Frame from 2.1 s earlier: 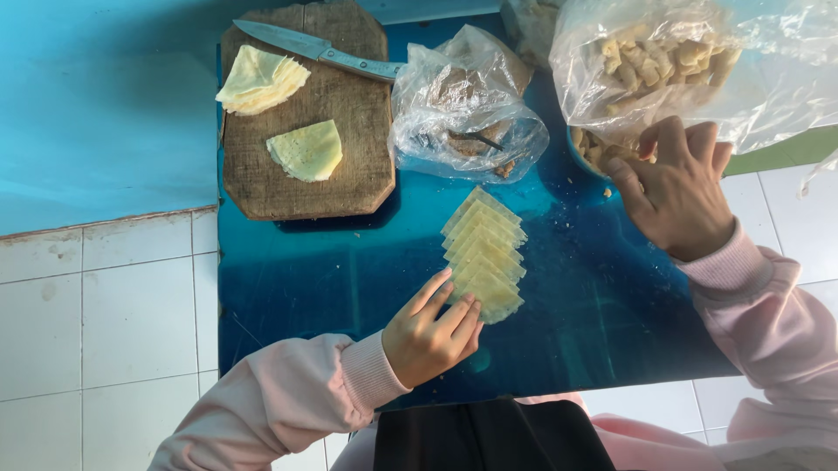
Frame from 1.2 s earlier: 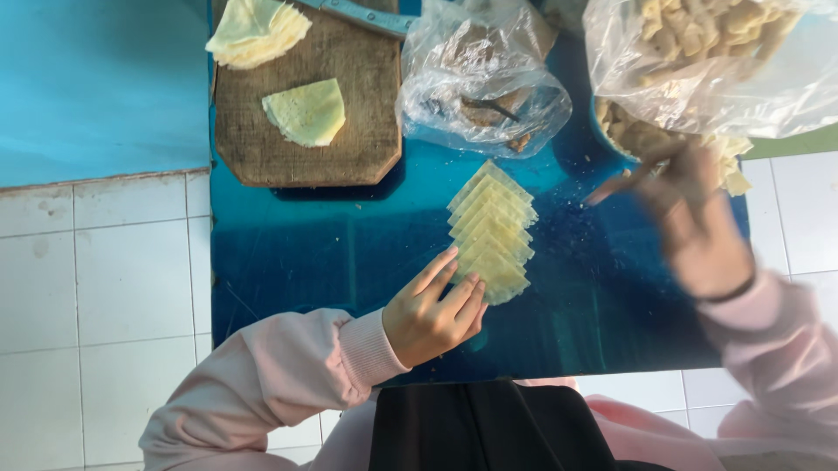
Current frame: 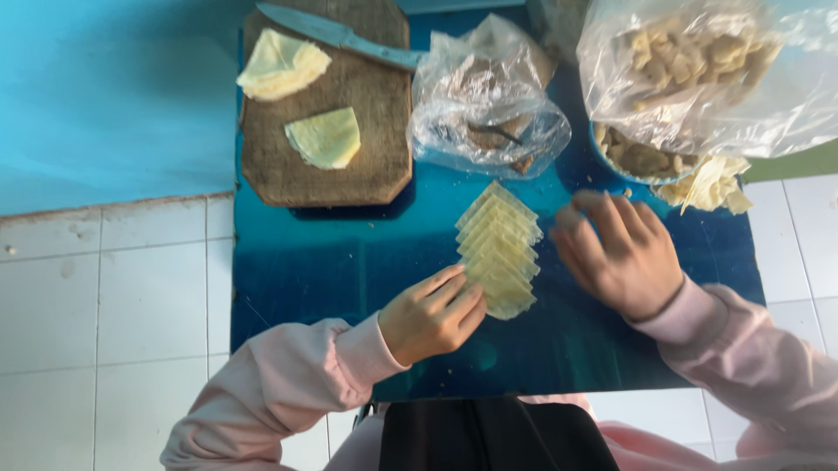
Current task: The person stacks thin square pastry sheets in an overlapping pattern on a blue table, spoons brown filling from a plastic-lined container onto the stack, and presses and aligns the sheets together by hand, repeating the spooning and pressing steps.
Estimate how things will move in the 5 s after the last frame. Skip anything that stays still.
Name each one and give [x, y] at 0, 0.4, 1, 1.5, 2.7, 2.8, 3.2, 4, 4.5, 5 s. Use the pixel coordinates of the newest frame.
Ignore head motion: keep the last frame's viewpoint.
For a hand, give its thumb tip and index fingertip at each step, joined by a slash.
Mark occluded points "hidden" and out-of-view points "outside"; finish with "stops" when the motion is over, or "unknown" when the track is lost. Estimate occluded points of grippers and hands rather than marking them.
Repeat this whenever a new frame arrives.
left hand: [472, 307]/[473, 298] [468, 318]/[477, 309] [475, 312]/[475, 308] [452, 180]/[472, 155] [463, 147]/[447, 50] [465, 152]/[449, 54] [495, 158]/[478, 53] [484, 164]/[480, 84] [447, 304]/[442, 271] [442, 289]/[447, 282]
right hand: [562, 232]/[567, 216] [502, 150]/[514, 138] [540, 163]/[515, 119] [547, 117]/[536, 81] [548, 138]/[546, 112] [551, 142]/[548, 106] [526, 163]/[517, 127] [507, 150]/[505, 134] [503, 140]/[500, 125] [528, 148]/[520, 132]

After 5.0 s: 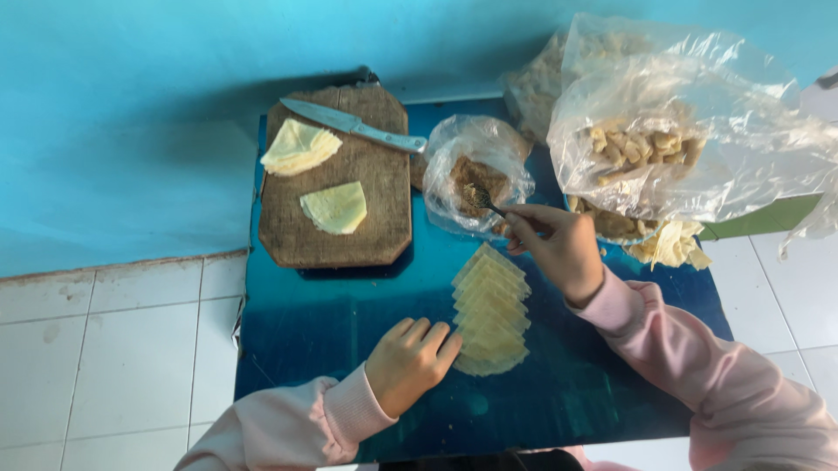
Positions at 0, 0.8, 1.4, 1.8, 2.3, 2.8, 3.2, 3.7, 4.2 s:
small dark spoon: [494, 208] [520, 353] [513, 353] [510, 356] [515, 342] [505, 352] [514, 291] [481, 189] [476, 187]
left hand: [440, 349]/[444, 342] [460, 367]/[457, 361] [465, 358]/[464, 353] [467, 363]/[470, 351] [464, 364]/[464, 354] [464, 363]/[463, 353] [466, 362]/[470, 355] [467, 365]/[471, 358] [469, 368]/[474, 360]
right hand: [512, 219]/[504, 206] [559, 367]/[542, 352] [555, 384]/[538, 357] [551, 396]/[535, 365] [550, 359]/[536, 342] [555, 367]/[524, 357] [573, 320]/[540, 304] [515, 235]/[498, 197] [492, 216]/[484, 194]

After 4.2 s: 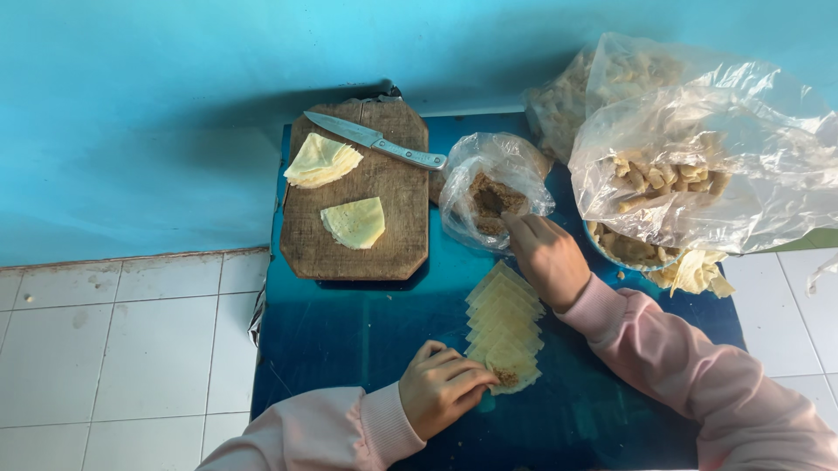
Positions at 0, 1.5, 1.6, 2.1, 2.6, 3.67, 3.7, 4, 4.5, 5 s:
small dark spoon: [498, 207] [525, 380] [526, 381] [546, 295] [510, 222] stops
thin yellow pastry sheet: [507, 369] [513, 376] [514, 376] [514, 375] [515, 374] [522, 377] [522, 377] [520, 379] stops
left hand: [484, 390]/[489, 383] [492, 392]/[485, 386] [491, 392]/[485, 385] [491, 390]/[489, 382] [492, 387]/[494, 374] [507, 396]/[506, 384] [508, 397]/[506, 385] [509, 402]/[508, 384] stops
right hand: [513, 237]/[506, 215] [576, 410]/[550, 395] [579, 408]/[551, 396] [584, 318]/[579, 310] [522, 266]/[535, 244] [561, 388]/[540, 374] [561, 387]/[539, 373] [538, 388]/[522, 371] [544, 394]/[534, 380] [543, 405]/[525, 380]

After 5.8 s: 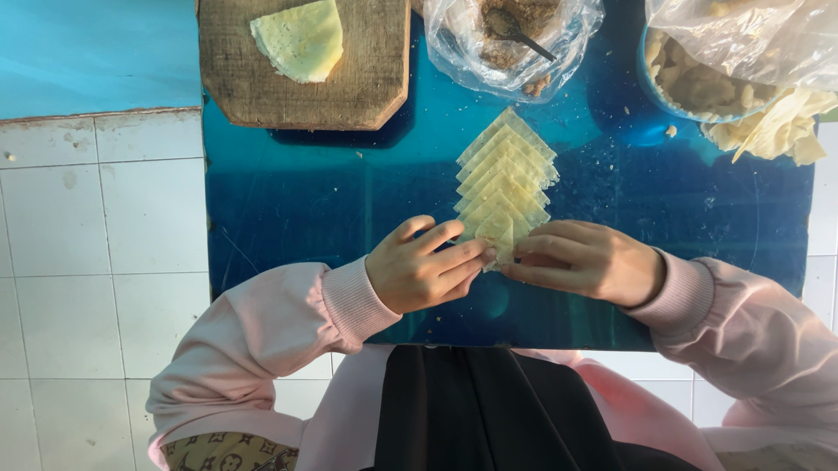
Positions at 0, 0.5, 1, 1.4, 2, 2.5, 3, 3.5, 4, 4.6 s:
left hand: [478, 266]/[489, 251] [490, 277]/[485, 251] [490, 253]/[487, 246] [488, 244]/[483, 230] [474, 250]/[481, 242] [478, 254]/[481, 245] [482, 246]/[481, 235] [478, 241]/[483, 228] [477, 246]/[482, 236] [481, 247]/[485, 236]
right hand: [538, 276]/[507, 263] [517, 262]/[513, 245] [516, 253]/[517, 237] [514, 248]/[517, 233] [534, 258]/[509, 238] [529, 264]/[508, 242] [512, 246]/[503, 236] [514, 244]/[508, 231] [516, 250]/[508, 235] [508, 243]/[508, 231]

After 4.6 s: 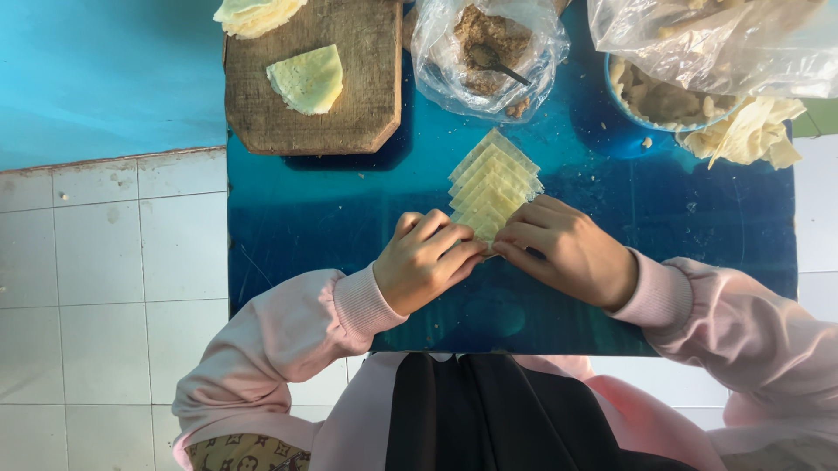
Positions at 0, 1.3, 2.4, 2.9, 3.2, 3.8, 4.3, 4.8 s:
thin yellow pastry sheet: [488, 245] [488, 243] [485, 237] [488, 234] [489, 231] [493, 226] [496, 218] [489, 211]
left hand: [477, 259]/[479, 247] [478, 253]/[471, 243] [477, 245]/[471, 237] [477, 244]/[473, 235] [477, 239]/[471, 232] [481, 247]/[481, 221] [486, 235]/[487, 214] [475, 263]/[467, 220]
right hand: [501, 253]/[501, 242] [502, 257]/[502, 240] [503, 252]/[492, 233] [508, 253]/[499, 232] [506, 244]/[501, 227] [508, 243]/[499, 225] [510, 232]/[502, 210] [515, 222]/[501, 196]

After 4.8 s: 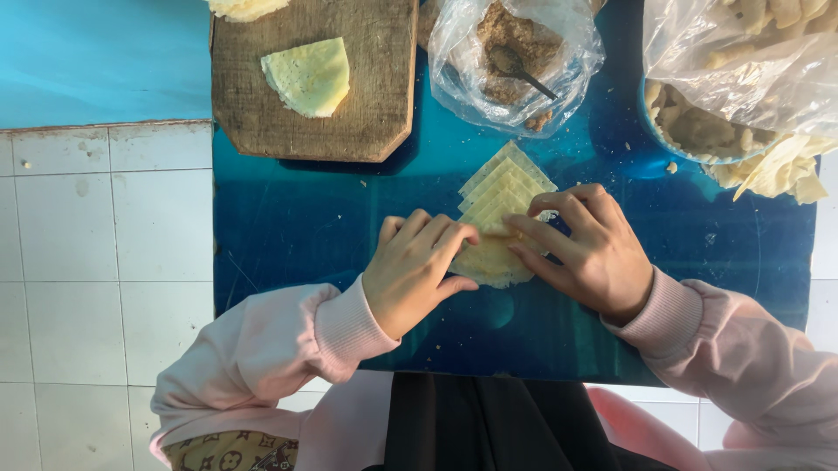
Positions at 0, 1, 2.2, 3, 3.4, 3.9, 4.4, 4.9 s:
small dark spoon: [521, 72] [521, 72] [521, 72] [511, 78] [513, 35] [501, 52] stops
left hand: [476, 284]/[472, 241] [447, 267]/[441, 250] [431, 232]/[430, 220] [452, 262]/[462, 243] [443, 253]/[462, 248] [450, 255]/[460, 251] stops
right hand: [521, 245]/[510, 218] [500, 225]/[505, 208] outside [538, 118]/[550, 85] [547, 77]/[536, 48] [517, 78]/[518, 59] [513, 69]/[515, 57] [522, 66]/[521, 51]

